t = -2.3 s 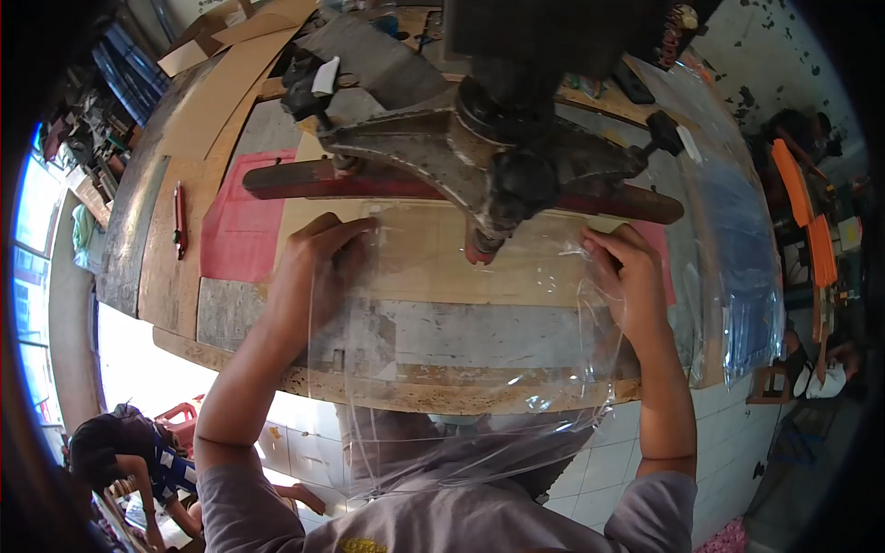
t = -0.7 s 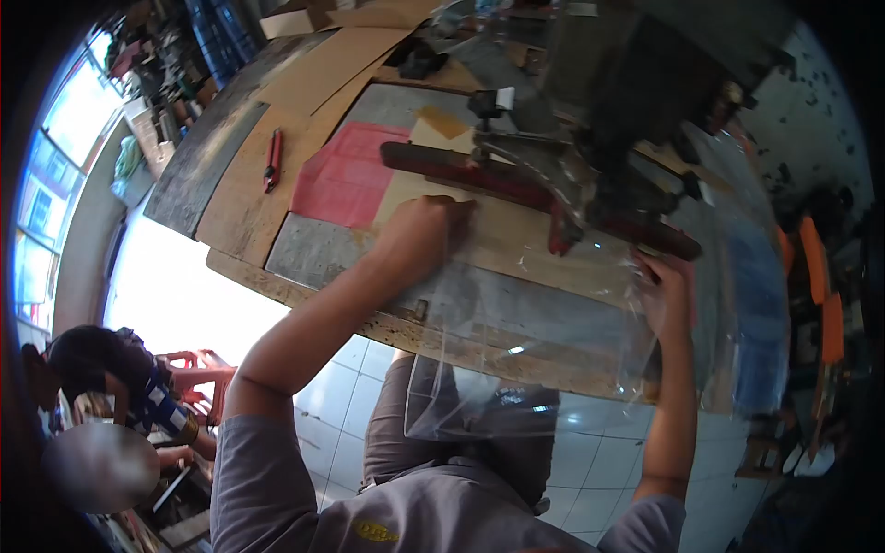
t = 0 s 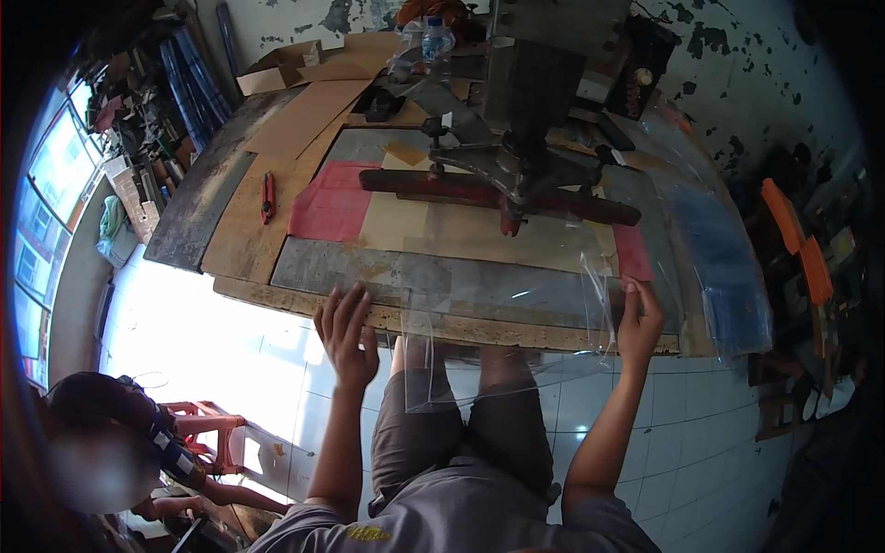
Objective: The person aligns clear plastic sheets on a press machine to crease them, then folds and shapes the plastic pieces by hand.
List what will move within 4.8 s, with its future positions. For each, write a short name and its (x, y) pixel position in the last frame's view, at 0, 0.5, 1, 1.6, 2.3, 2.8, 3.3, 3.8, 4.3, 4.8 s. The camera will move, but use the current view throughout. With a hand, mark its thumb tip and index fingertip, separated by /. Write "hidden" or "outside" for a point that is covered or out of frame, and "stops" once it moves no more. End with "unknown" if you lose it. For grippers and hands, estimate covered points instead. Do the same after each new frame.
clear plastic sheet: (509, 304) (508, 302) (507, 300) (509, 300) (510, 295) (494, 319) (528, 387) (510, 368) (519, 335) (507, 317)
left hand: (372, 323)/(369, 298) (379, 329)/(361, 308) (380, 330)/(365, 309) (381, 329)/(364, 308) (382, 332)/(365, 310) (379, 342)/(361, 313) (404, 367)/(412, 325) (401, 335)/(400, 292) (426, 291)/(419, 250) (435, 233)/(435, 220)
right hand: (633, 286)/(627, 278) (634, 286)/(630, 284) (632, 289)/(629, 286) (632, 288)/(627, 285) (626, 286)/(615, 285) (582, 313)/(593, 286) (619, 428)/(651, 375) (654, 423)/(658, 333) (627, 338)/(648, 280) (593, 254)/(590, 242)

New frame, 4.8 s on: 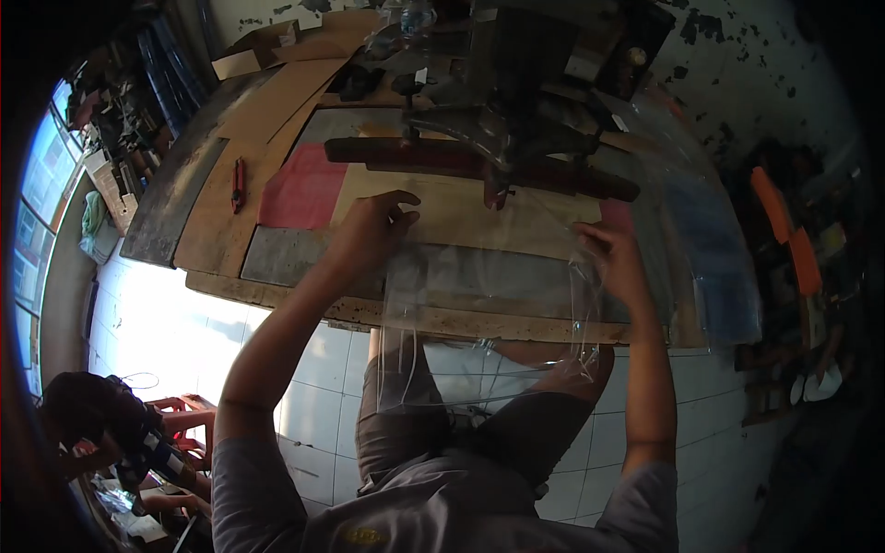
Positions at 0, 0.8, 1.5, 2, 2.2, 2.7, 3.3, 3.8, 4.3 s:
clear plastic sheet: (491, 304) (488, 302) (490, 294) (488, 294) (492, 292) stops
left hand: (412, 216)/(412, 202) (413, 203)/(417, 192) (404, 208)/(410, 192) (405, 210)/(412, 192) (407, 212)/(411, 196) (361, 264)/(355, 235) (361, 319)/(333, 304) stops
right hand: (583, 238)/(579, 225) (576, 227)/(570, 210) (576, 222)/(566, 210) (575, 219)/(566, 205) (577, 223)/(571, 210) (617, 271)/(614, 252) (616, 339)/(615, 305) stops

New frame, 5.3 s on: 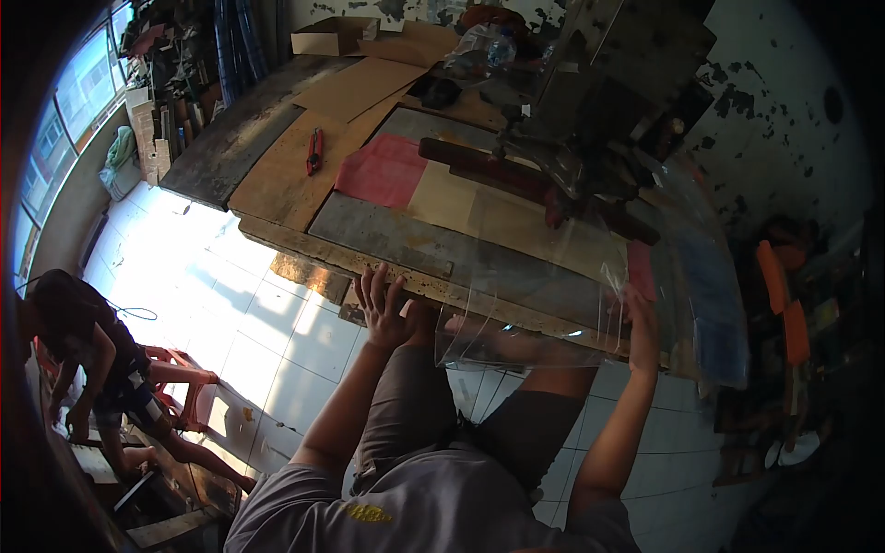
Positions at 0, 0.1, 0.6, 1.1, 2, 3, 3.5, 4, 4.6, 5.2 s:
clear plastic sheet: (535, 286) (534, 285) (553, 360) (560, 365) (524, 348) (512, 372) (505, 379) (530, 382) (540, 356) (535, 337)
left hand: (416, 299)/(400, 276) (416, 299)/(400, 276) (474, 310)/(468, 261) (487, 282)/(482, 248) (537, 403)/(564, 353) (557, 384)/(574, 369) (567, 376)/(570, 358) (502, 341)/(501, 335) (526, 315)/(528, 304) (476, 282)/(472, 274)
right hand: (632, 292)/(619, 283) (616, 292)/(611, 280) (642, 381)/(649, 369) (658, 382)/(662, 355) (602, 380)/(608, 367) (566, 400)/(587, 361) (581, 375)/(591, 365) (631, 350)/(627, 344) (644, 331)/(636, 328) (634, 315)/(626, 316)

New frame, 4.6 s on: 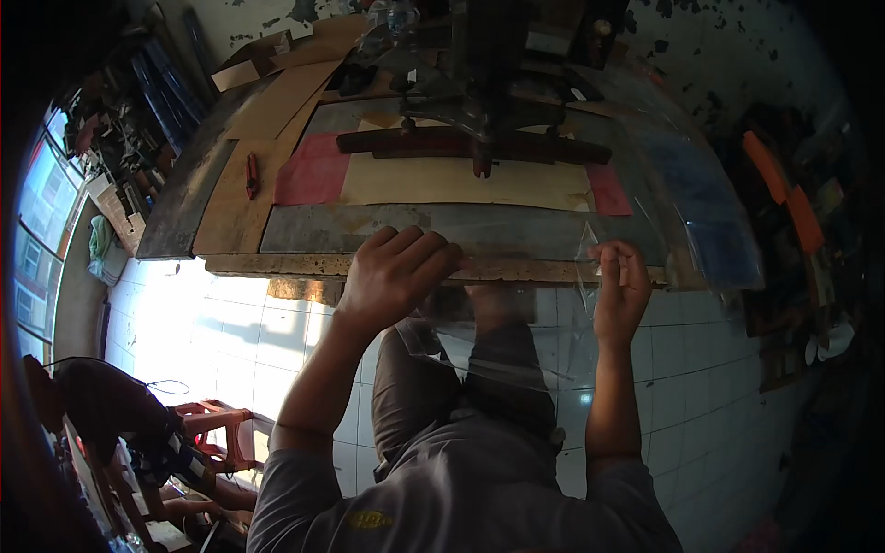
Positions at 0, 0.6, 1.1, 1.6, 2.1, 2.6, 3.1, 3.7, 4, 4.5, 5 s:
clear plastic sheet: (501, 307) (500, 284) (491, 275) (496, 284) (493, 288) (489, 268) (499, 286) (484, 261) (482, 259) (487, 240) (489, 234)
left hand: (454, 269)/(450, 257) (414, 248)/(409, 242) (411, 238)/(408, 235) (409, 237)/(403, 239) (399, 249)/(393, 245) (395, 265)/(394, 270) (378, 252)/(373, 252) (383, 209)/(378, 209) (398, 183)/(391, 183) (407, 169)/(406, 167) (405, 170)/(408, 163)
right hand: (607, 251)/(598, 251) (601, 237)/(593, 239) (597, 236)/(589, 237) (600, 235)/(588, 237) (600, 252)/(591, 252) (580, 277)/(581, 263) (628, 255)/(622, 249) (597, 204)/(595, 211) (563, 183)/(568, 183) (557, 177)/(556, 173) (559, 172)/(555, 165)

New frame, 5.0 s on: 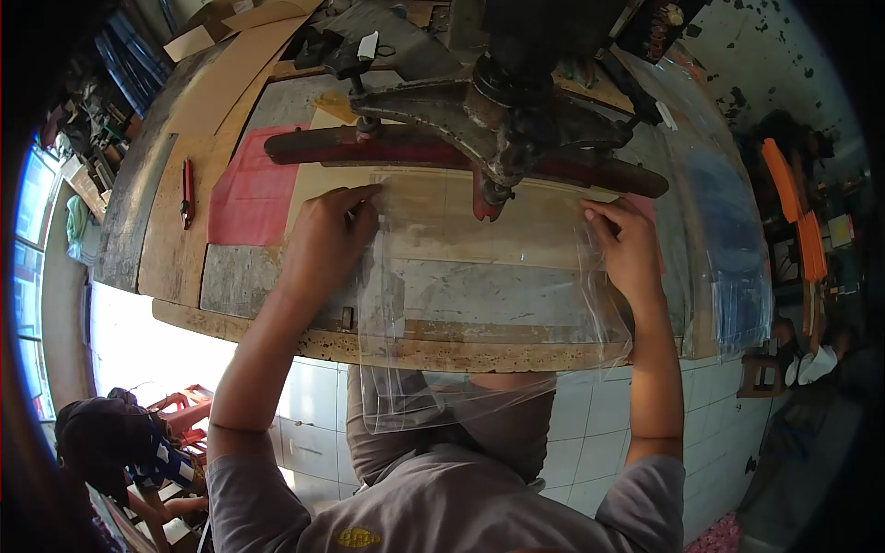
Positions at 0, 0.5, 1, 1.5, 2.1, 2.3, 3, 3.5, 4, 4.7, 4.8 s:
left hand: (369, 207)/(374, 190) (369, 203)/(374, 187) (368, 205)/(374, 187) (370, 205)/(372, 191) (373, 208)/(372, 191) (374, 207)/(373, 190) (375, 218)/(376, 200) (309, 361)/(300, 335) (326, 356)/(297, 336) stops
right hand: (592, 214)/(587, 200) (592, 210)/(587, 197) (592, 210)/(588, 197) (593, 212)/(590, 200) (590, 214)/(586, 200) (592, 213)/(589, 200) (604, 225)/(601, 216) (652, 347)/(649, 324) (615, 374)/(635, 344) stops

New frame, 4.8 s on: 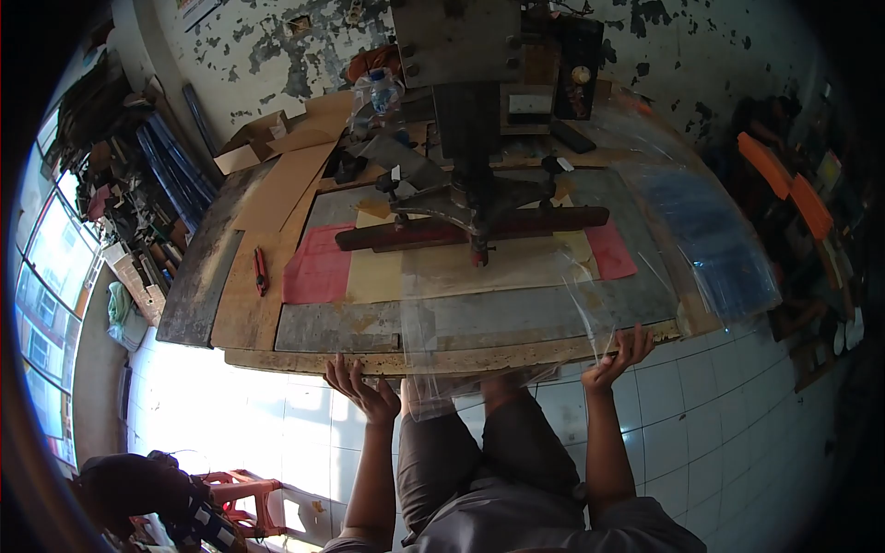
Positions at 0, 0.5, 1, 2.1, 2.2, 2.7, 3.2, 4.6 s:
right hand: (610, 359)/(622, 331) (610, 360)/(622, 330) (610, 359)/(622, 331) (610, 359)/(622, 330) (611, 358)/(622, 330) (611, 359)/(622, 331) (611, 359)/(622, 331) (629, 388)/(616, 345)

